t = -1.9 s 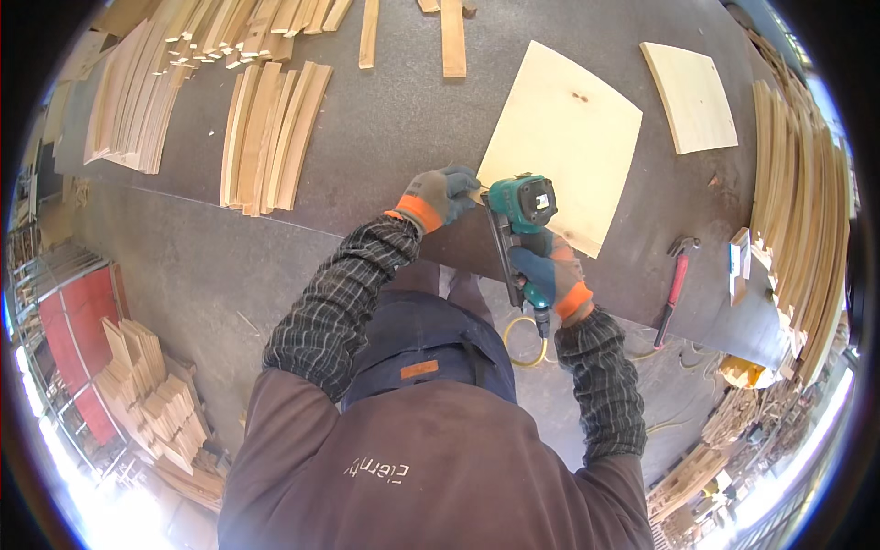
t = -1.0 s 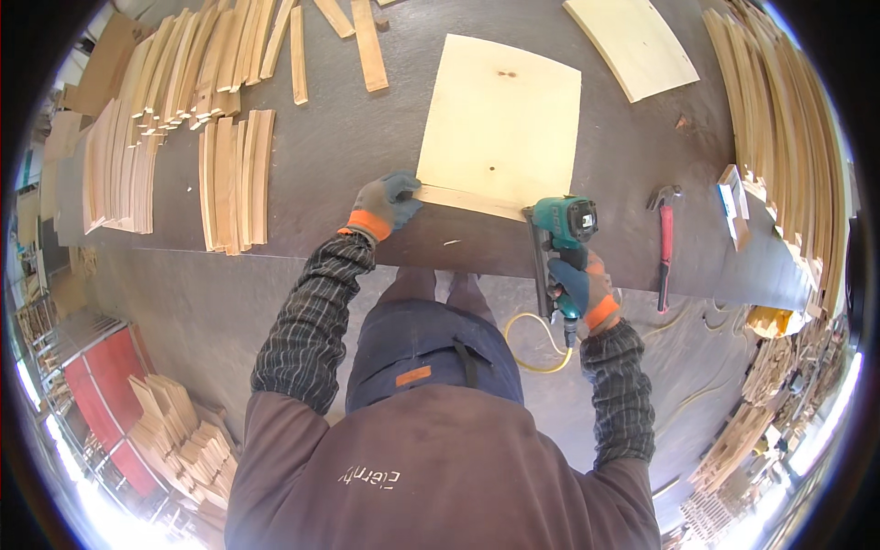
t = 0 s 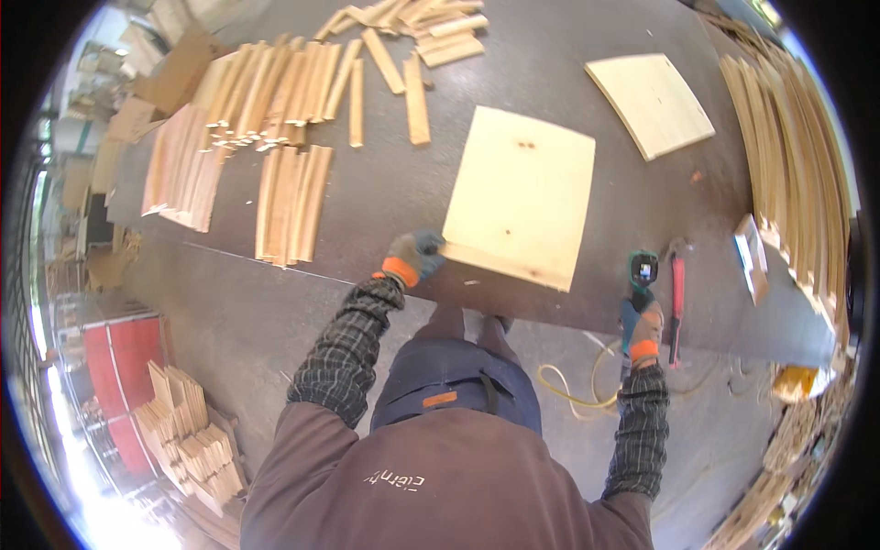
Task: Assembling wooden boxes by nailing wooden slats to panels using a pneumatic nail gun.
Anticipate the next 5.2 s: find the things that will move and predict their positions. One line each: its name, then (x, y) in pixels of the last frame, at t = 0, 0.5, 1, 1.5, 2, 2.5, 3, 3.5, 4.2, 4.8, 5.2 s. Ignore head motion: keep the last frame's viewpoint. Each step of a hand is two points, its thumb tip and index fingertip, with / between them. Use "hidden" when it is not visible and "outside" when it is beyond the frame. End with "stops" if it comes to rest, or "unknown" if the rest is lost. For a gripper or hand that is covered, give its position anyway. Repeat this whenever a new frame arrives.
teal pneumatic nail gun: (641, 286) (639, 264) (615, 260) (615, 260) (615, 260) (615, 260) (615, 260) (615, 260) (615, 260) (615, 260) (628, 269)
plywood panel with knots and edge strip: (521, 197) (516, 206) (515, 210) (517, 208) (520, 207) (520, 187) (521, 190) (514, 188) (506, 186) (502, 190) (493, 199)
wooden slat: (356, 102) (356, 102) (356, 102) (373, 114) (398, 183) (457, 166) (460, 177) (454, 174) (446, 178) (443, 179) (434, 192)
left hand: (442, 257)/(443, 244) (436, 267)/(436, 251) (375, 183)/(363, 171) (386, 156)/(390, 154) (431, 244)/(439, 236) (452, 226)/(469, 223) (456, 230)/(472, 240) (454, 228)/(474, 238) (447, 227)/(464, 238) (456, 226)/(457, 244) (448, 232)/(450, 246)
right hand: (631, 308)/(630, 301) (641, 284)/(641, 277) (564, 300)/(578, 288) (457, 296)/(470, 245) (458, 275)/(464, 233) (464, 259)/(477, 226) (463, 269)/(479, 232) (460, 270)/(478, 232) (462, 267)/(471, 232) (464, 277)/(471, 233) (618, 291)/(644, 280)

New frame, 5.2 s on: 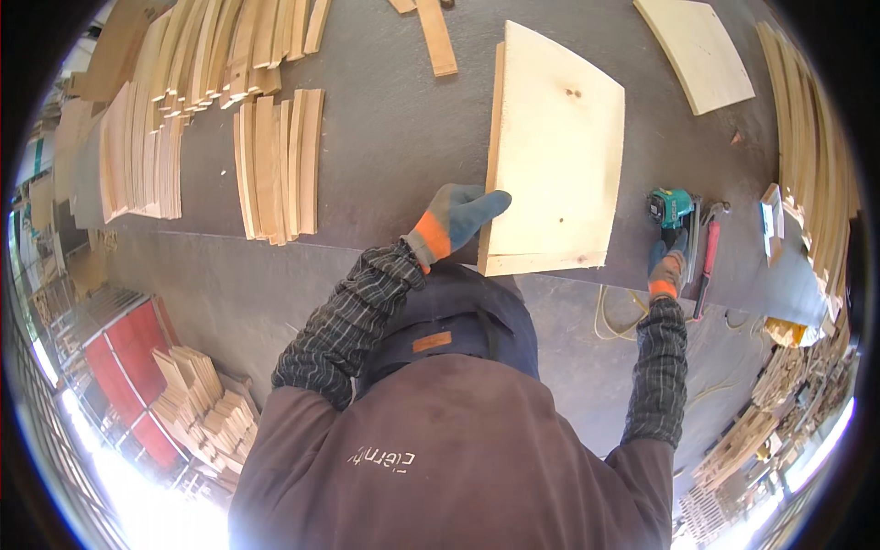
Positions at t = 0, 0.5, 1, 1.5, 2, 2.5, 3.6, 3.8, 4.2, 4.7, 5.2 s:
teal pneumatic nail gun: (671, 224) (678, 264) (551, 269) (570, 267) (609, 230) (579, 131) (555, 98) (555, 102) (553, 96) (554, 151) (548, 229)
left hand: (508, 199)/(500, 207) (508, 192)/(506, 206) (514, 195)/(514, 208) (516, 199)/(516, 210) (505, 187)/(525, 195) (506, 189)/(522, 194) (511, 201)/(491, 177) (517, 159)/(501, 140) (518, 156)/(503, 137) (518, 189)/(492, 162) (503, 263)/(488, 247)
right hand: (659, 244)/(684, 235) (672, 282)/(664, 287) (549, 304)/(537, 280) (568, 297)/(557, 282) (607, 260)/(594, 234) (581, 154)/(573, 155) (553, 116)/(549, 117) (551, 121)/(549, 122) (548, 116)/(546, 118) (547, 171)/(542, 165) (539, 250)/(536, 237)

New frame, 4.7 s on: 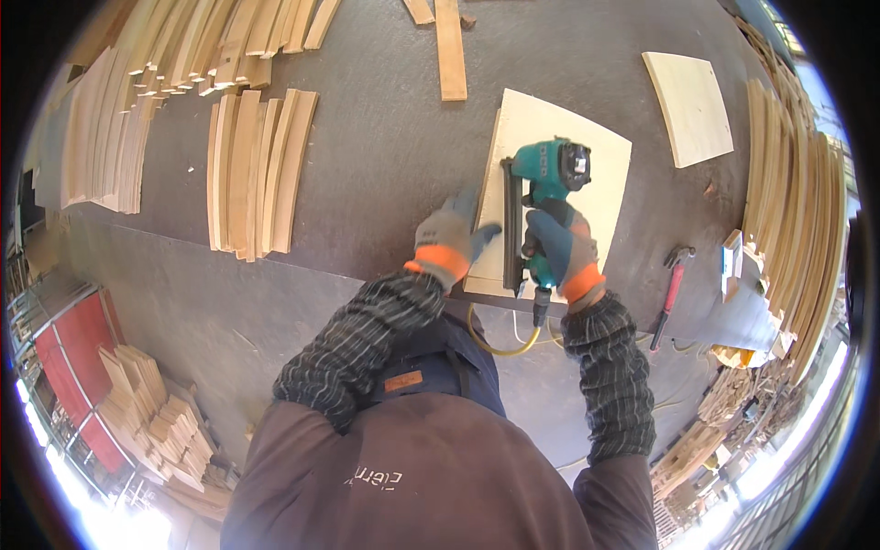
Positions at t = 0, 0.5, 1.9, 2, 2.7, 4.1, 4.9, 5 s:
teal pneumatic nail gun: (545, 197) (527, 268) (650, 271) stops
plywood panel with knots and edge strip: (553, 195) (553, 195) (553, 195) (553, 195) (553, 195) (509, 186) (497, 196) (496, 195)
wooden slat: (322, 21) (322, 21) outside outside (662, 183) (638, 318) (642, 275) (641, 276)
left hand: (496, 226)/(471, 195) (473, 296)/(458, 279) (331, 42)/(321, 35) (328, 42)/(320, 36) (538, 257)/(544, 256) (522, 301)/(533, 295) (520, 302)/(526, 292) (518, 302)/(524, 291)
right hand: (536, 216)/(528, 207) (518, 289)/(513, 275) (651, 288)/(651, 288) (652, 287)/(651, 286) (540, 238)/(553, 208) (582, 277)/(561, 262) (561, 279)/(544, 254) (559, 280)/(542, 255)

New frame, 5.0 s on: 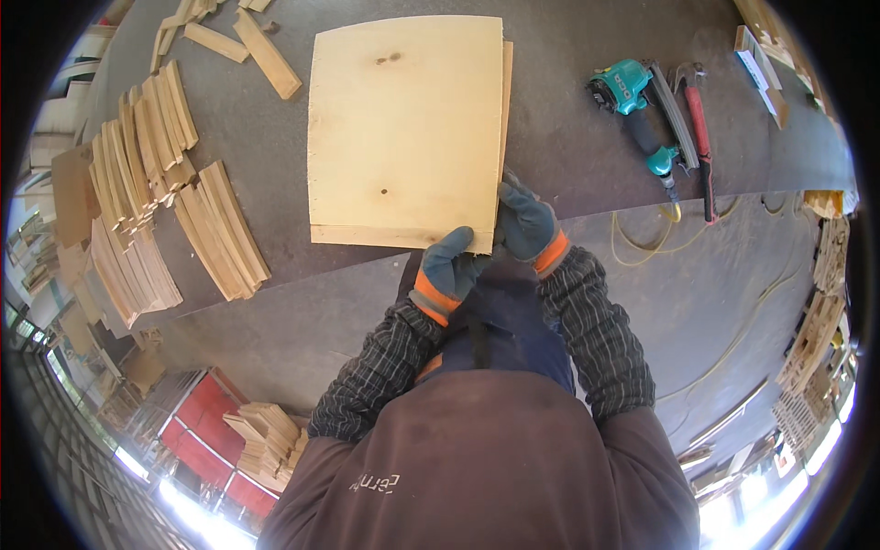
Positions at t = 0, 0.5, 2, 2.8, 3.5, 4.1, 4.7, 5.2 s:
teal pneumatic nail gun: (637, 110) (637, 110) (637, 110) (630, 105) (611, 211) (562, 235) (618, 192) (644, 164)
plywood panel with knots and edge strip: (404, 133) (402, 134) (408, 129) (413, 131) (415, 131) (421, 129) (421, 125) (421, 116)
left hand: (467, 230)/(480, 214) (465, 232)/(481, 215) (471, 230)/(485, 213) (475, 224)/(488, 209) (482, 223)/(494, 210) (488, 219)/(495, 206) (485, 219)/(495, 208) (507, 129)/(464, 82)
right hand: (508, 183)/(485, 164) (502, 200)/(476, 183) (506, 198)/(478, 188) (630, 145)/(647, 116) (607, 248)/(601, 244) (562, 271)/(551, 260) (610, 218)/(605, 210) (636, 183)/(633, 174)

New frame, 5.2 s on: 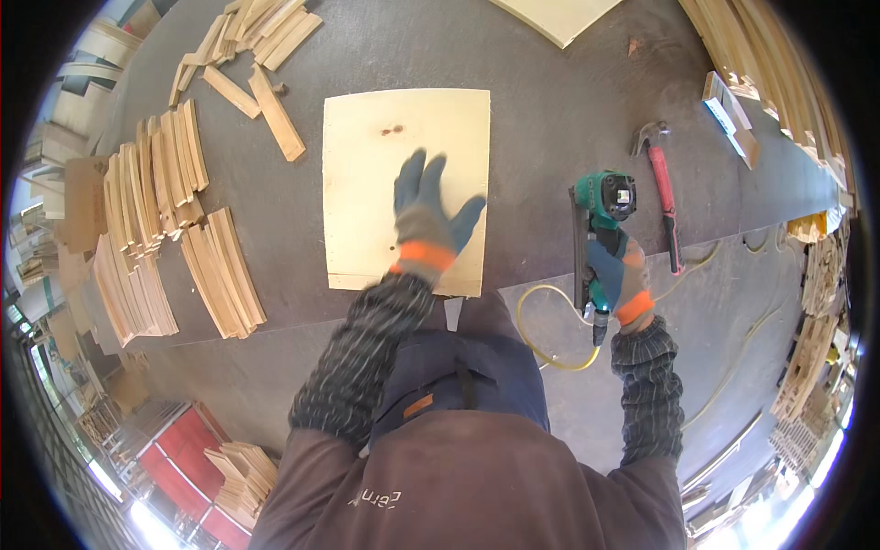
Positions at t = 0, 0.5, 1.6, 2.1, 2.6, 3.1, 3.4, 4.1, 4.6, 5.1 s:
teal pneumatic nail gun: (602, 227) (591, 228) (593, 162) (593, 162) (593, 162) (593, 162) (593, 162) (600, 158) (517, 135) (518, 161)
left hand: (479, 202)/(443, 161) (491, 162)/(458, 119) (496, 117)/(468, 95) (466, 117)/(447, 105) (485, 118)/(465, 107) (477, 114)/(475, 87) (465, 148)/(463, 120) stops
right hand: (595, 245)/(593, 237) (585, 248)/(582, 241) (531, 215)/(560, 180) (460, 272)/(489, 242) (466, 270)/(486, 234) (467, 269)/(486, 235) (478, 268)/(498, 236) (584, 177)/(588, 170) (514, 158)/(509, 153) (514, 183)/(509, 181)

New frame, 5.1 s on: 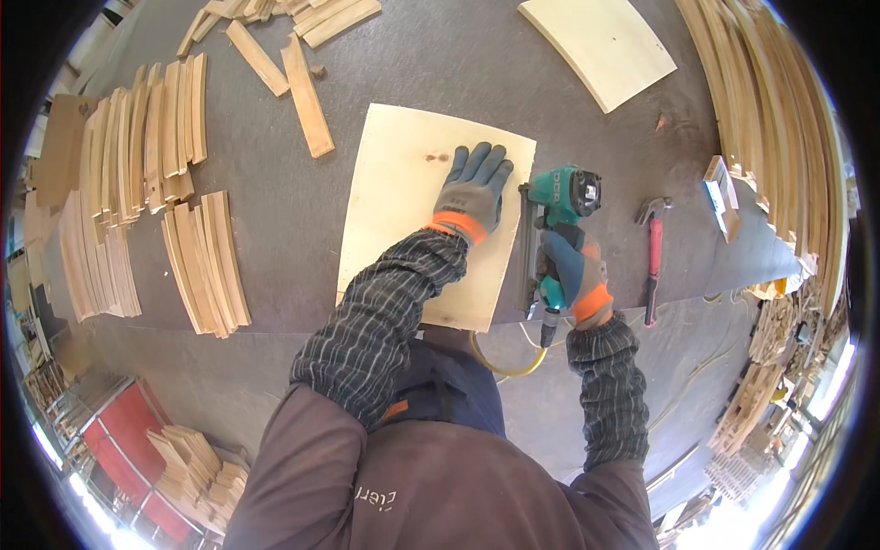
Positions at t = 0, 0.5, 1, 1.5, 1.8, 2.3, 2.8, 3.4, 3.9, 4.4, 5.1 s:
teal pneumatic nail gun: (560, 220) (544, 291) (533, 333) (537, 343) (615, 272) (625, 237) stops
plywood panel with knots and edge strip: (433, 213) (433, 213) (433, 213) (433, 213) (434, 215) (428, 230) (447, 277) (499, 233) (487, 217) (482, 205) (480, 203)
wooden slat: (199, 107) (199, 107) (199, 107) (199, 107) (199, 107) (199, 107) (199, 107) (199, 107) (199, 107) (195, 102) (242, 93)
right hand: (551, 238)/(542, 233) (533, 307)/(528, 300) (518, 350)/(515, 347) (525, 361)/(523, 355) (603, 283)/(611, 270) (574, 228)/(585, 205) (542, 329)/(543, 326) (482, 309)/(474, 306) (469, 289)/(461, 290) (462, 284)/(455, 279) (461, 281)/(447, 277)

